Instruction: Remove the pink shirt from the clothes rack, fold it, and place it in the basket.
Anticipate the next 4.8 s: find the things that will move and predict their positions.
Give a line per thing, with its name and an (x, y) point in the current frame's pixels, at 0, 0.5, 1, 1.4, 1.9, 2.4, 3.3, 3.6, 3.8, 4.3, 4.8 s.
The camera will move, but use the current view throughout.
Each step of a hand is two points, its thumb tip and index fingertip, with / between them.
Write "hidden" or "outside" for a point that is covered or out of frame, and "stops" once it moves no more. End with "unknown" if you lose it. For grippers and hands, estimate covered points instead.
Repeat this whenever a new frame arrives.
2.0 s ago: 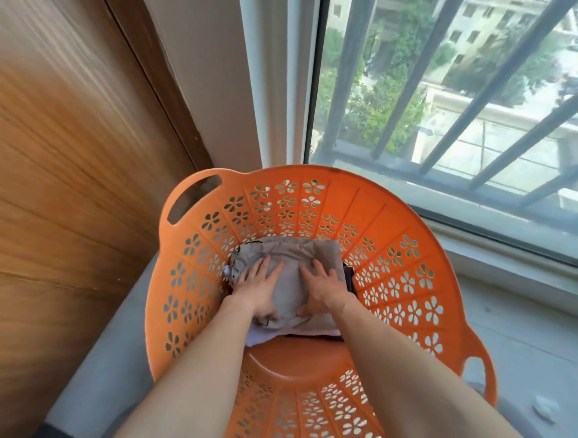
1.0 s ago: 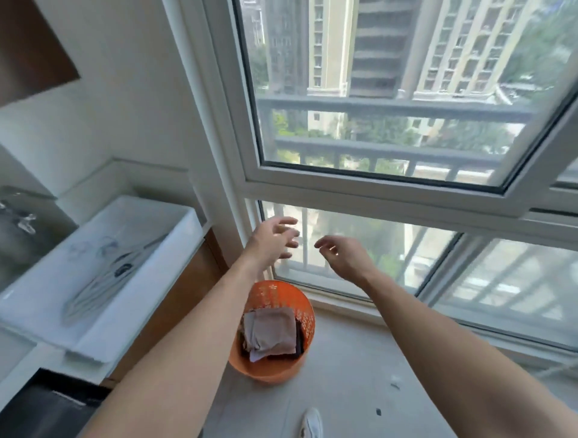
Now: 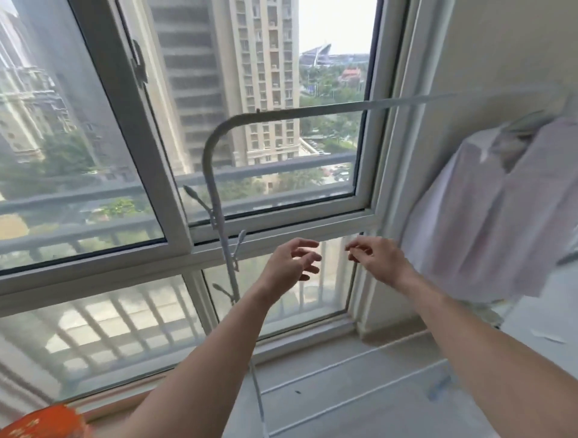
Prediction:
pink shirt: (497, 217) (497, 217) (502, 207) (509, 200) (506, 198) (444, 242) outside outside hidden hidden hidden
white clothes hanger: (533, 122) (533, 122) (533, 122) (534, 119) (509, 113) (407, 156) outside outside hidden hidden hidden
left hand: (314, 254)/(319, 247) (417, 189)/(417, 188) (483, 150)/(466, 132) (486, 143)/(486, 139) (479, 138)/(477, 134) (411, 195)/(406, 195) unknown
right hand: (352, 250)/(344, 250) (449, 190)/(442, 188) (543, 133)/(564, 113) (548, 118)/(551, 114) (528, 107)/(531, 105) (430, 156)/(434, 145) outside outside unknown

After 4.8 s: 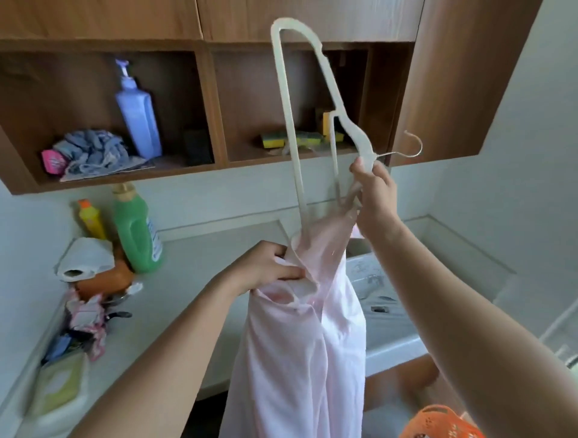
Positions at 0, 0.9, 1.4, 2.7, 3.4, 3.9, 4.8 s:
pink shirt: (303, 343) (293, 316) (285, 316) (235, 293) (234, 313) stops
left hand: (307, 271)/(296, 270) (272, 251)/(274, 251) (226, 250)/(227, 249) (163, 229)/(165, 227) (207, 296)/(202, 290) (189, 295)/(183, 286) (270, 355)/(255, 320)
right hand: (353, 163)/(350, 169) (364, 230)/(370, 230) (306, 210)/(302, 214) (271, 206)/(256, 201) (285, 271)/(288, 262) (285, 279)/(284, 272) (272, 367)/(253, 325)

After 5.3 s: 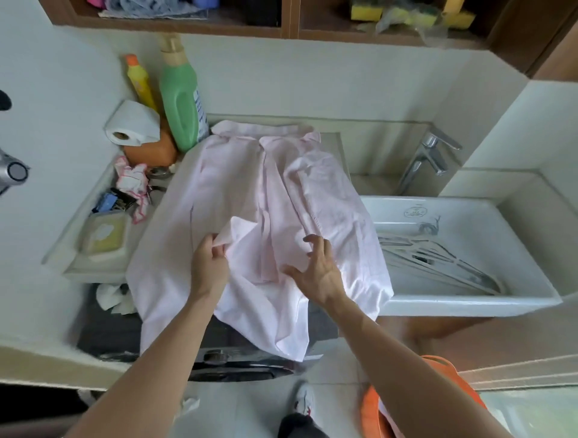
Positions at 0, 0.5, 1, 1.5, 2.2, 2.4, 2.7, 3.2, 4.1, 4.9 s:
pink shirt: (266, 230) (257, 231) (260, 236) (257, 240) (256, 239) (253, 238) (254, 235) (238, 252) (264, 257) (268, 226)
left hand: (217, 249)/(228, 244) (201, 272)/(206, 260) (197, 283)/(208, 256) (177, 295)/(204, 249) (184, 295)/(203, 263) (216, 280)/(244, 269) (210, 281)/(223, 269) (142, 189)/(152, 198) (231, 247)/(233, 240) (242, 151)/(227, 153)
right hand: (283, 267)/(304, 241) (318, 263)/(317, 261) (296, 289)/(296, 283) (301, 264)/(300, 265) (285, 270)/(286, 270) (274, 258)/(281, 266) (282, 258)/(276, 259) (288, 172)/(277, 179) (297, 243)/(289, 246) (300, 148)/(305, 146)

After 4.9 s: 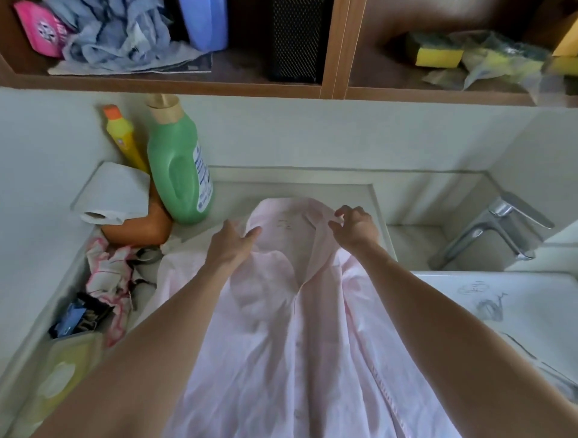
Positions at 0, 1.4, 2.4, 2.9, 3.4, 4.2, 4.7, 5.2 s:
pink shirt: (294, 334) (293, 307) (290, 349) (282, 336) (288, 301) (326, 291) (319, 291) (317, 295)
left hand: (258, 228)/(238, 225) (288, 275)/(275, 253) (293, 378)/(279, 350) (415, 317)/(397, 310) (417, 243)/(426, 236) (301, 232)/(298, 232) (279, 243)/(277, 253) (257, 220)/(269, 252)
right hand: (332, 220)/(338, 215) (337, 244)/(330, 241) (494, 343)/(497, 346) (394, 259)/(381, 249) (379, 265)/(380, 258) (441, 238)/(420, 215) (391, 239)/(389, 234) (384, 197)/(384, 198)

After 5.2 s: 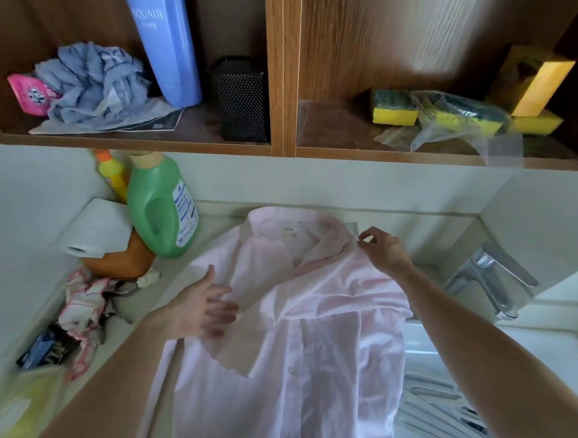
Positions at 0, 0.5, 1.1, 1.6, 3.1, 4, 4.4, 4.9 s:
pink shirt: (289, 339) (286, 345) (285, 336) (272, 333) (272, 333) (255, 346) (238, 359) (253, 340)
left hand: (220, 264)/(235, 293) (267, 365)/(275, 331) (214, 260)/(200, 256) (234, 306)/(225, 280) (168, 311)/(162, 281) (100, 296)/(118, 303) (147, 281)/(177, 282) (214, 239)/(229, 244)
right hand: (358, 242)/(360, 242) (353, 264)/(349, 259) (349, 248)/(347, 241) (300, 292)/(299, 271) (321, 267)/(332, 250) (122, 279)/(138, 262) (173, 254)/(196, 245) (220, 287)/(221, 238)

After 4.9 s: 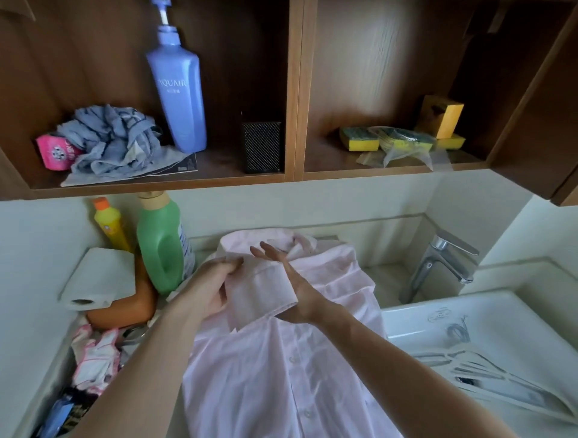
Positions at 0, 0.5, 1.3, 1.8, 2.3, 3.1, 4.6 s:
pink shirt: (289, 343) (290, 336) (286, 336) (283, 330) (283, 330) (280, 319) (297, 351)
left hand: (244, 258)/(256, 260) (232, 308)/(224, 284) (222, 304)/(212, 291) (236, 311)/(225, 296) (236, 302)/(226, 284) (226, 249)/(227, 240) (270, 339)/(240, 299)
right hand: (257, 298)/(253, 254) (338, 266)/(332, 260) (355, 273)/(367, 264) (316, 272)/(324, 258) (332, 276)/(334, 262) (302, 236)/(303, 228) (306, 301)/(308, 281)

